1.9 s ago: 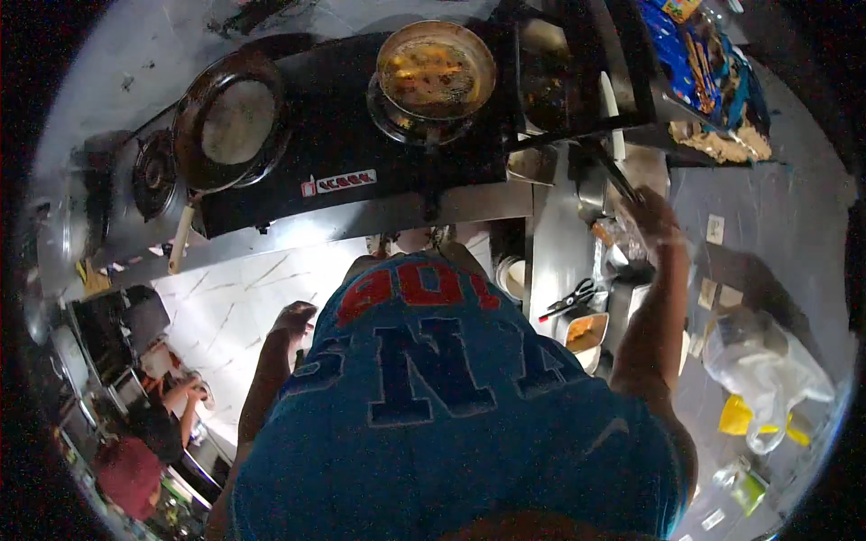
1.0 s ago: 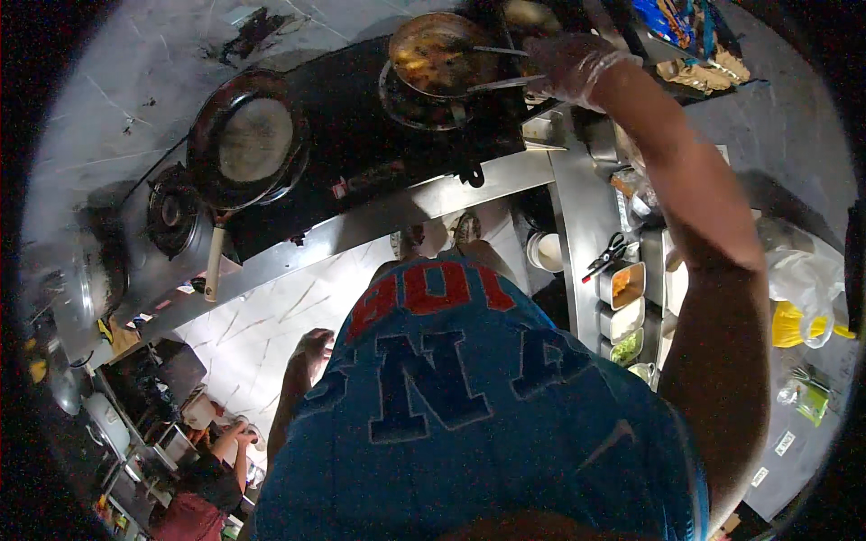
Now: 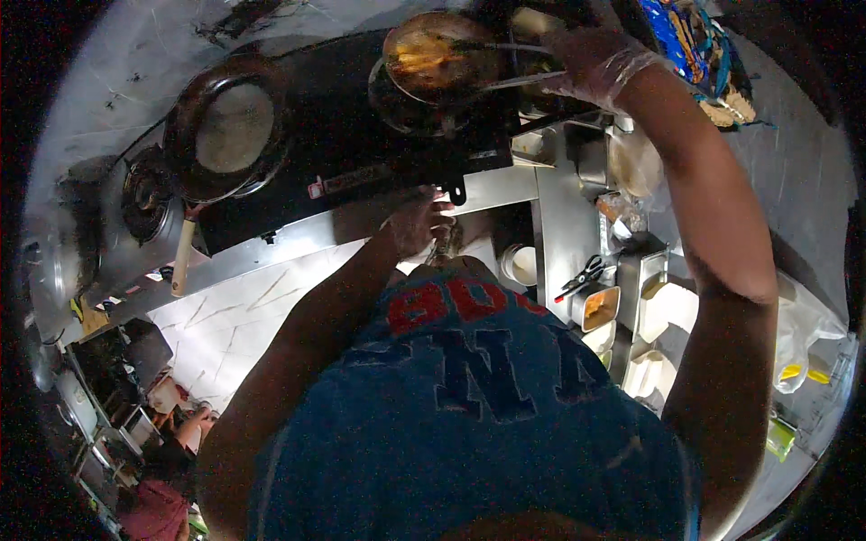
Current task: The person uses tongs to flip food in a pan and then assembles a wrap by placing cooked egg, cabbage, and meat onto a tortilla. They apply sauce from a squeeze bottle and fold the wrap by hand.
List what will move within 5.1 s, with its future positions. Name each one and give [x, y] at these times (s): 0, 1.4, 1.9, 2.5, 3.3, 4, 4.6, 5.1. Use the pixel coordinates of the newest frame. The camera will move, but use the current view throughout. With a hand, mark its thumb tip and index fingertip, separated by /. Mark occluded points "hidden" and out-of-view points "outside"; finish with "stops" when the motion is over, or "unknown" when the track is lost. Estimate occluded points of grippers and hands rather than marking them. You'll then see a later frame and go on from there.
metal tongs: [521, 65] [478, 57] [458, 42] [462, 32] [472, 36] [469, 18] [507, 16] [492, 21]
golden fried food pieces: [430, 60] [415, 62] [411, 62] [417, 46] [421, 53] stops
left hand: [434, 188]/[445, 196] [372, 269]/[377, 264] [329, 290]/[327, 296] [308, 297]/[311, 298] [307, 298]/[305, 299] [305, 296]/[305, 298] [306, 290]/[305, 293] [306, 289]/[306, 293]
right hand: [540, 67]/[544, 48] [514, 55]/[522, 35] [514, 41]/[524, 32] [495, 40]/[509, 19] [511, 47]/[519, 26] [522, 18]/[527, 9] [556, 26]/[568, 15] [549, 40]/[559, 38]

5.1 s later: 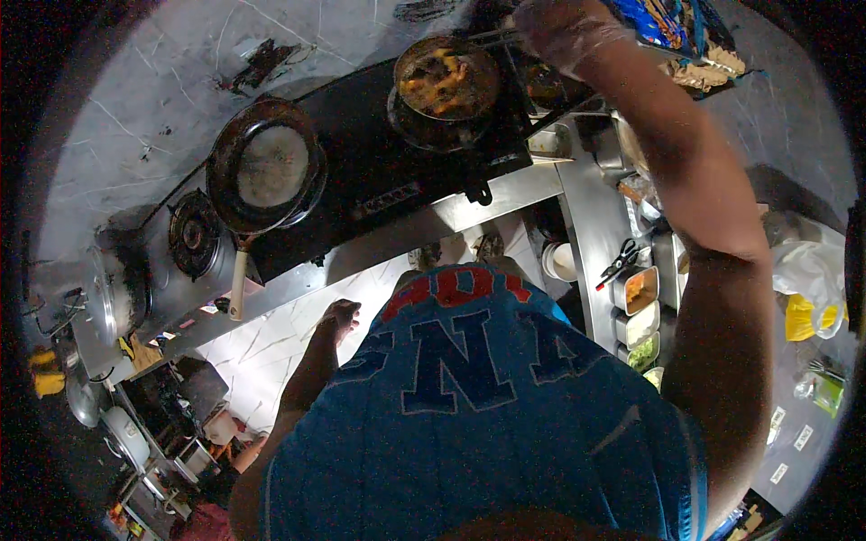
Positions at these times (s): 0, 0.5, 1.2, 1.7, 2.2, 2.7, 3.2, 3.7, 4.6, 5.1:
metal tongs: [492, 39] [494, 48] [633, 185] [584, 114] [570, 115] hidden hidden hidden hidden hidden
golden fried food pieces: [438, 81] [439, 79] [461, 83] [461, 83] [461, 83] [461, 83] hidden hidden hidden hidden
left hand: [359, 304]/[359, 309] [360, 311]/[359, 313] [374, 307]/[373, 309] [417, 317]/[413, 317] [424, 300]/[412, 299] [515, 269]/[523, 257] [540, 382]/[547, 374] [525, 418]/[525, 407] [634, 277]/[630, 266] [619, 292]/[626, 284]
right hand: [543, 48]/[553, 44] [548, 67]/[550, 52] [650, 205]/[644, 202] [604, 87]/[608, 78] [604, 90]/[609, 82] [565, 324]/[547, 338] [504, 408]/[501, 406] [460, 484]/[456, 481] [515, 495]/[510, 491] [521, 489]/[514, 487]

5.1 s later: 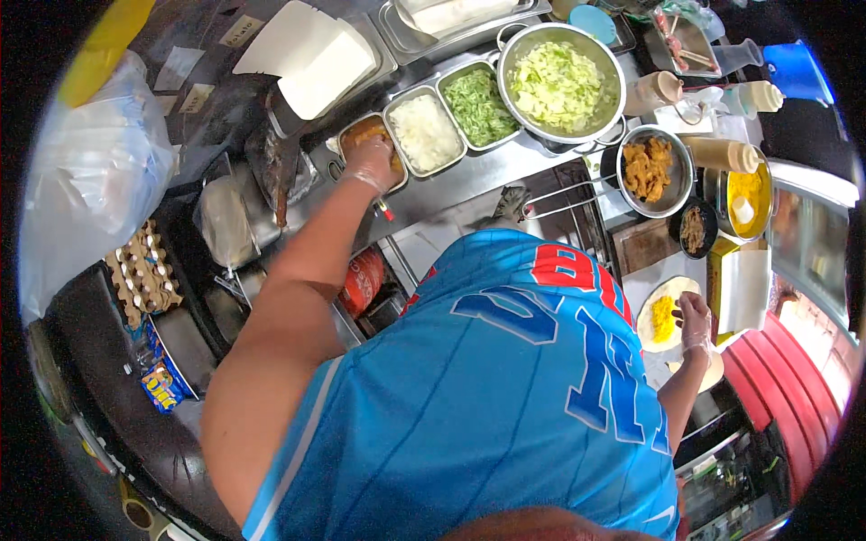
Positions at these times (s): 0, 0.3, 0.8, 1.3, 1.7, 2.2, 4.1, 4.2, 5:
left hand: [396, 166]/[388, 147] [393, 161]/[389, 152] [383, 176]/[389, 157] [391, 171]/[392, 151] [384, 162]/[384, 153] [375, 164]/[375, 154] [361, 169]/[365, 156] [361, 168]/[366, 155] [381, 169]/[388, 155]
right hand: [683, 294]/[681, 295] [677, 300]/[674, 300] [670, 300]/[667, 301] [667, 306]/[665, 307] [669, 304]/[666, 304] [667, 304]/[665, 305] [669, 310]/[667, 311] stops

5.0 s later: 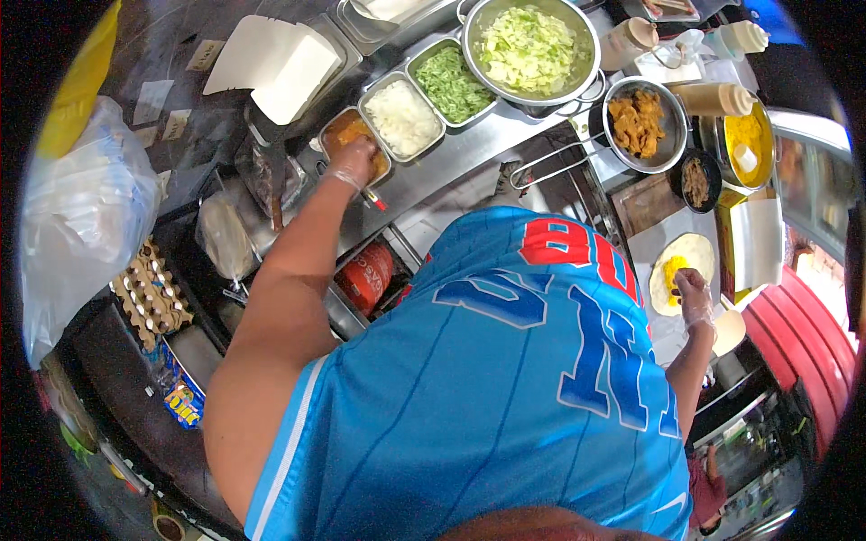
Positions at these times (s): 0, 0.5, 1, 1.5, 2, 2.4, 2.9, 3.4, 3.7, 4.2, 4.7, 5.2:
handful of diced tomato: [360, 142] [345, 145] [325, 153] [624, 176] [685, 299] [681, 286] [675, 279] [674, 276] [673, 276] [675, 284] [675, 284] [673, 272]
left hand: [370, 161]/[375, 146] [357, 151]/[358, 142] [321, 138]/[328, 136] [627, 200]/[614, 187] [672, 291]/[674, 285] [673, 285]/[675, 279] [670, 266]/[678, 261] [668, 264]/[669, 254] [669, 266]/[669, 255] [671, 278]/[674, 271] [671, 274]/[676, 267] [668, 264]/[670, 256]
right hand: [679, 275]/[677, 276] [676, 273]/[675, 275] [694, 296]/[688, 296] [691, 326]/[685, 323] [680, 310]/[697, 295] [672, 289]/[682, 277] [671, 292]/[680, 284] [673, 291]/[679, 285] [672, 288]/[677, 283] [671, 294]/[678, 286] [672, 296]/[677, 288] [671, 281]/[679, 272]

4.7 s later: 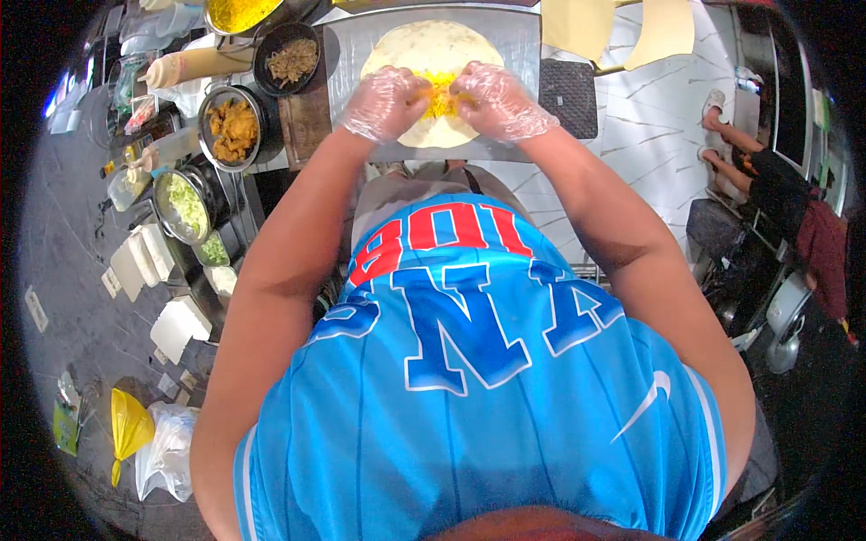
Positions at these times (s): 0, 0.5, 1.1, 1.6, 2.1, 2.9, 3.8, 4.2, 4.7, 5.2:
handful of diced tomato: [440, 99] [416, 100] [442, 99] [436, 98] [427, 100] stops
left hand: [423, 100]/[422, 88] [408, 102]/[403, 94] [421, 101]/[421, 91] [407, 95]/[404, 87] [413, 94]/[408, 68] [227, 286]/[219, 279] [228, 277]/[225, 265] [234, 278]/[228, 263] [241, 265]/[237, 259] [230, 270]/[227, 261]
right hand: [465, 104]/[455, 93] [428, 106]/[420, 90] [470, 100]/[465, 88] [471, 101]/[464, 90] [464, 92]/[459, 81] [443, 69]/[449, 62] [356, 107]/[371, 94] [363, 124]/[377, 115] [349, 149]/[359, 138] [385, 140]/[394, 129]

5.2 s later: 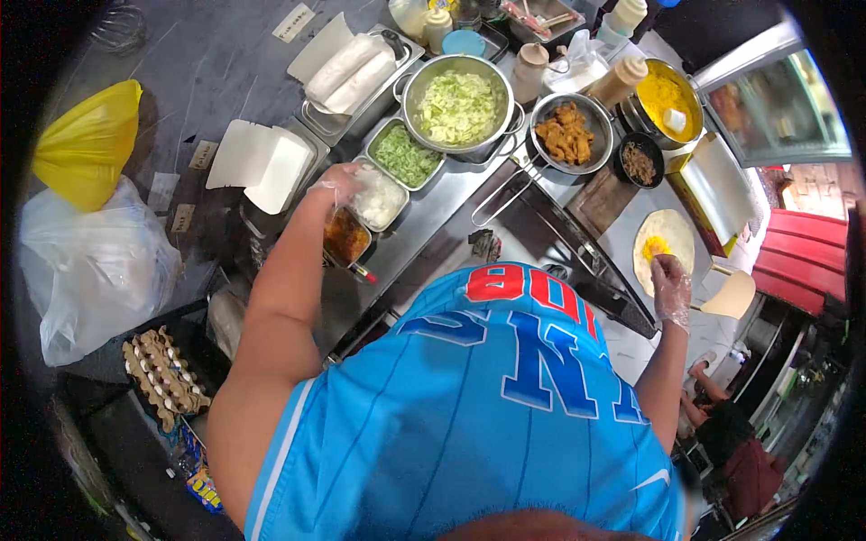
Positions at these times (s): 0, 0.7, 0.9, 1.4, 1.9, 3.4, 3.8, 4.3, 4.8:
handful of chopped white onion: [355, 181] [350, 182] [343, 178] [535, 167] [675, 251] [662, 250] stops
left hand: [365, 188]/[364, 177] [358, 178]/[357, 171] [342, 172]/[345, 166] [546, 167]/[542, 158] [678, 260]/[676, 249] [656, 233]/[663, 234] [662, 236]/[668, 232] [649, 240]/[664, 231] [651, 247]/[656, 237]
right hand: [654, 263]/[654, 262] [670, 276]/[671, 276] [678, 279]/[678, 279] [689, 283]/[682, 279] [686, 242]/[672, 235] [670, 264]/[670, 259] [669, 261]/[667, 248] [662, 261]/[659, 244] [665, 266]/[668, 253]

